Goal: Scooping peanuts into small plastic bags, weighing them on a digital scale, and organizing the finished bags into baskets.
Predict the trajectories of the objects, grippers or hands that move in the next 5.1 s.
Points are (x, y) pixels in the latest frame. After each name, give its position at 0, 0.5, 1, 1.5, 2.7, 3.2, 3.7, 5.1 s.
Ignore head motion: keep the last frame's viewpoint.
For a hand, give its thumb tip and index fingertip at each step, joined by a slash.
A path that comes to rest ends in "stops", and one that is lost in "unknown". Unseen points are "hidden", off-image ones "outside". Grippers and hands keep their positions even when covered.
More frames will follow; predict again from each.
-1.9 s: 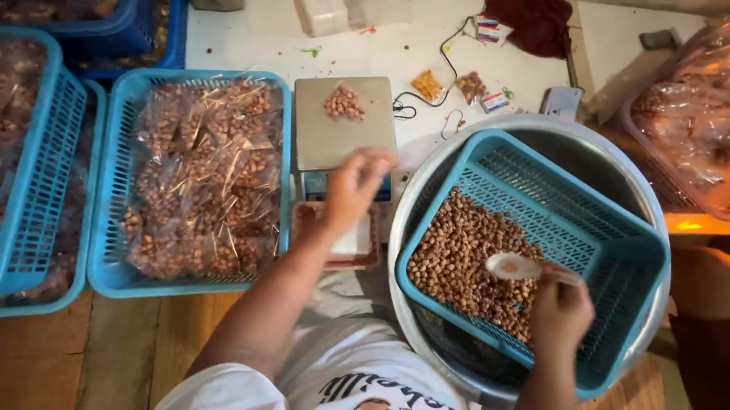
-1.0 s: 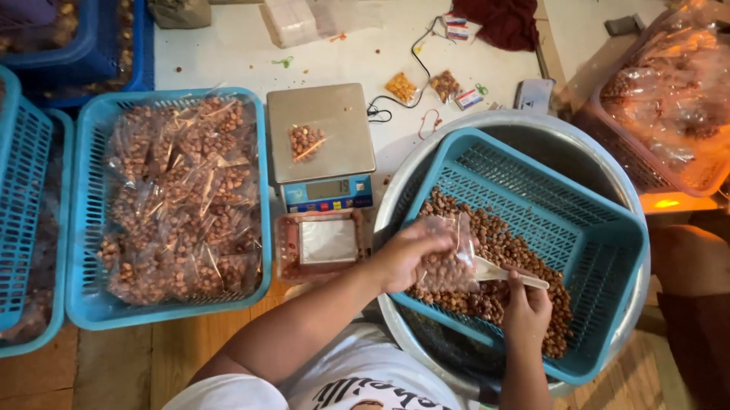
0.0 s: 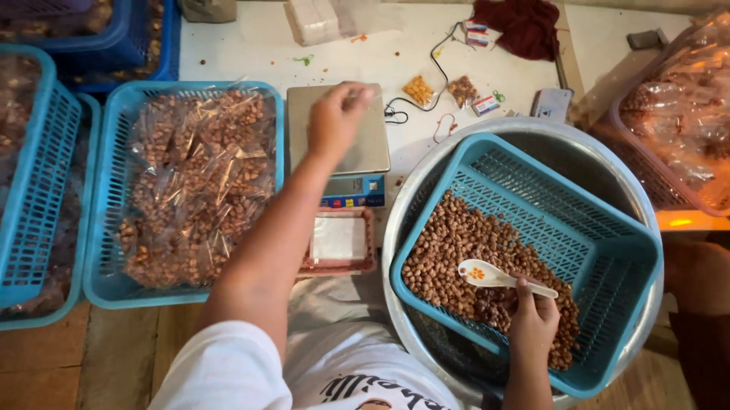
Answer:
white plastic spoon with orange flower: (500, 278) (507, 278) (503, 278) (515, 265) (549, 247) (505, 277) (591, 248) (547, 273)
small clear bag of peanuts: (356, 100) (328, 112) (328, 112) (328, 112) (328, 112) (328, 112) (328, 112) (269, 142)
small clear bag of peanuts: (333, 146) (343, 161) (179, 179) hidden hidden hidden hidden hidden
small clear bag of peanuts: hidden hidden hidden hidden (470, 260) (504, 232) (485, 254) (318, 135)
left hand: (369, 91)/(369, 92) (337, 154)/(337, 150) (199, 181)/(177, 159) (323, 257)/(340, 239) (479, 282)/(479, 261) (494, 236)/(499, 235) (483, 274)/(484, 262) (268, 134)/(243, 113)
right hand: (523, 280)/(513, 275) (530, 278)/(530, 277) (527, 277)/(521, 274) (534, 273)/(532, 266) (571, 253)/(561, 243) (516, 280)/(504, 272) (626, 252)/(608, 246) (562, 285)/(543, 272)

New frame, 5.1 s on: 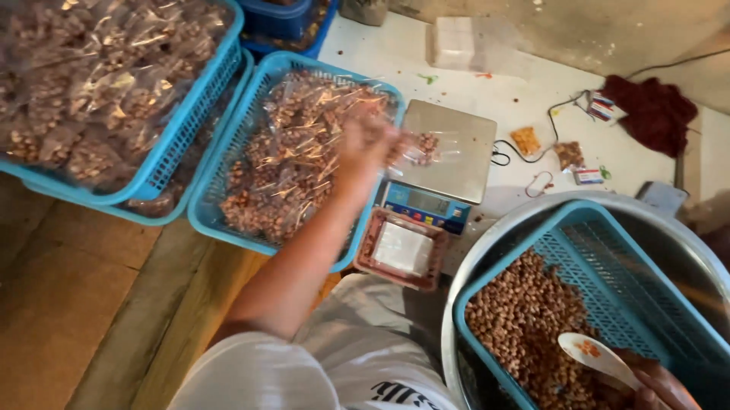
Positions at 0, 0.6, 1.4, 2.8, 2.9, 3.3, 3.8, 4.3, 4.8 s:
white plastic spoon with orange flower: (610, 362) (587, 332) (569, 323) (625, 402) (628, 401) (608, 367) (651, 404) outside (616, 400)
small clear bag of peanuts: (427, 148) (427, 148) (427, 148) hidden hidden (418, 195) (312, 167) hidden hidden
small clear bag of peanuts: hidden hidden (438, 225) (446, 132) (447, 129) (437, 127) stops
left hand: (395, 132)/(381, 107) (357, 152)/(345, 118) (445, 222)/(446, 224) (457, 138)/(458, 123) (466, 155)/(458, 115) (417, 177)/(426, 181) (354, 198)/(328, 156) (365, 145)/(369, 144) (277, 126)/(271, 123)
right hand: (628, 380)/(605, 359) (614, 353)/(610, 344) (586, 322)/(579, 327) outside outside (645, 388)/(631, 377) outside outside unknown

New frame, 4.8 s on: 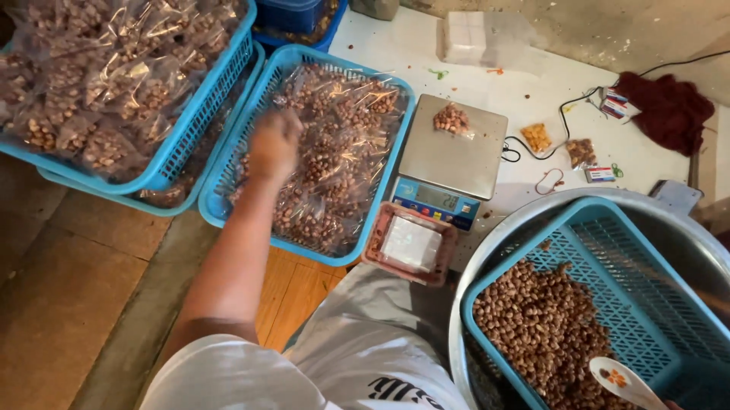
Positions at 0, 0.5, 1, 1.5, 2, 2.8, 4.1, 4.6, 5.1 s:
white plastic spoon with orange flower: (630, 394) (618, 380) (606, 364) (646, 350) (686, 366) (586, 376) (578, 379) (578, 376) (593, 393)
small clear bag of peanuts: hidden hidden hidden (532, 311) (561, 323) (489, 132) (449, 146) (404, 163) hidden
left hand: (294, 117)/(287, 115) (379, 172)/(370, 149) (408, 257)/(411, 250) (538, 321)/(541, 312) (564, 344)/(586, 326) (498, 141)/(502, 120) (490, 196)/(495, 187) (410, 148)/(395, 117) (324, 189)/(309, 161)

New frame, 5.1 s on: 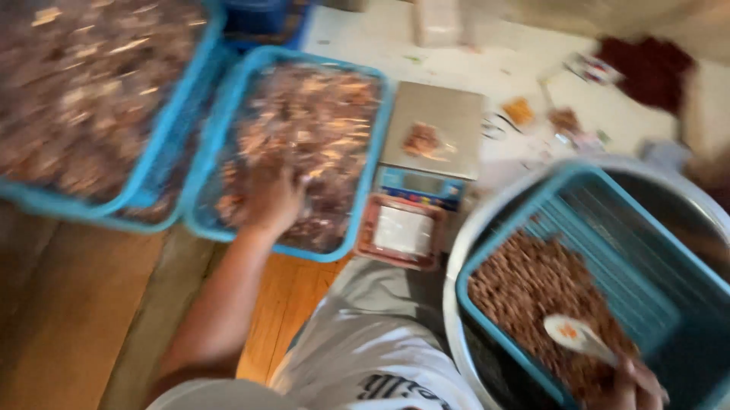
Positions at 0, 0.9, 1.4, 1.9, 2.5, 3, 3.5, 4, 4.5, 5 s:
white plastic spoon with orange flower: (591, 344) (583, 312) (672, 291) (663, 290) (632, 337) (635, 337) (638, 337) (552, 292) (590, 278) (656, 299)
small clear bag of peanuts: (423, 141) (423, 141) (423, 141) (423, 141) (348, 131) (275, 120) hidden hidden hidden hidden
small clear bag of peanuts: hidden (402, 214) (548, 280) (552, 294) (428, 102) stops
small clear bag of peanuts: hidden hidden hidden hidden hidden hidden hidden hidden (487, 253) (539, 280)
left hand: (306, 180)/(286, 153) (401, 205)/(411, 203) (550, 302)/(559, 286) (554, 305)/(571, 298) (456, 149)/(439, 122) (286, 119)/(293, 117) (298, 151)/(265, 115) (385, 245)/(393, 222) (497, 257)/(503, 247) (544, 299)/(552, 283)
right hand: (622, 350)/(615, 350) (589, 306)/(579, 314) (706, 299)/(691, 291) (715, 301)/(696, 297) (670, 347)/(661, 342) unknown

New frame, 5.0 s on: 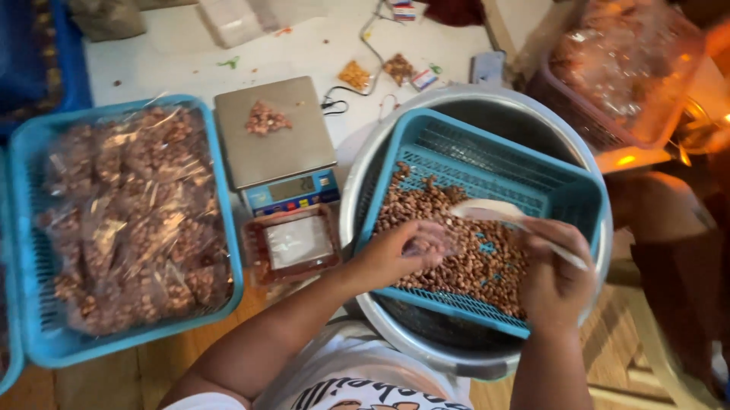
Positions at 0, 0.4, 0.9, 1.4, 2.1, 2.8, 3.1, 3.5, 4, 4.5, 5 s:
white plastic spoon with orange flower: (511, 219) (496, 245) (479, 254) (482, 254) (483, 254) (479, 246) (489, 233) (515, 225) (485, 248) (472, 254) (471, 250)
small clear bag of peanuts: (267, 118) (267, 118) (353, 152) (422, 251) (413, 248) (250, 114) (250, 114) (250, 114) (250, 114) (282, 178) (178, 283)
small clear bag of peanuts: (428, 243) (354, 200) (260, 145) (260, 145) (260, 145) (320, 172) (354, 188) (431, 249) (339, 191) (266, 145) (266, 145)
left hand: (437, 259)/(440, 239) (293, 166)/(302, 146) (345, 145)/(333, 123) (421, 236)/(437, 218) (417, 214)/(430, 227) (278, 136)/(280, 132) (358, 196)/(366, 204) (430, 278)/(446, 228) (288, 164)/(291, 147) (272, 175)/(246, 152) (246, 297)/(191, 266)
right hand: (534, 234)/(523, 228) (522, 248)/(519, 243) (502, 255)/(495, 251) (501, 256)/(492, 252) (508, 256)/(501, 253) (502, 241)/(493, 239) (515, 231)/(504, 227) (545, 237)/(536, 229) (507, 247)/(503, 243) (494, 250)/(492, 253) (495, 248)/(492, 244)

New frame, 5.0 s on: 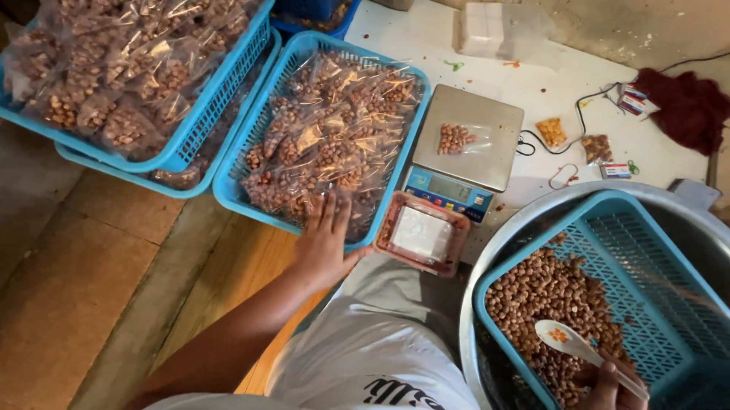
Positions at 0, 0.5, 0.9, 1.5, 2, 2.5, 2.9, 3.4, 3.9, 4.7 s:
white plastic spoon with orange flower: (579, 347) (633, 344) (578, 307) (694, 321) (690, 326) (640, 372) (647, 356) (690, 361) (629, 363) (656, 365)
small clear bag of peanuts: (457, 139) (457, 139) (457, 139) (457, 139) (457, 139) (480, 156) (502, 171) (580, 322) (490, 170) (520, 138)
small clear bag of peanuts: hidden hidden (440, 235) (576, 296) (587, 302) (484, 120) (478, 117) (478, 117) (478, 117) (589, 228)
left hand: (372, 246)/(346, 196) (424, 248)/(436, 236) (429, 232)/(436, 231) (566, 322)/(574, 303) (574, 316)/(594, 304) (479, 128)/(493, 117) (494, 164)/(494, 161) (559, 349)/(597, 298) (499, 177)/(510, 170) (589, 243)/(609, 227)
right hand: (611, 362)/(607, 357) (664, 364)/(662, 359) (582, 304)/(573, 310) outside/(710, 329) outside/(717, 332) (679, 391)/(665, 384) (686, 373)/(672, 364) (727, 397)/(717, 380) (657, 384)/(653, 374) (696, 384)/(676, 374)

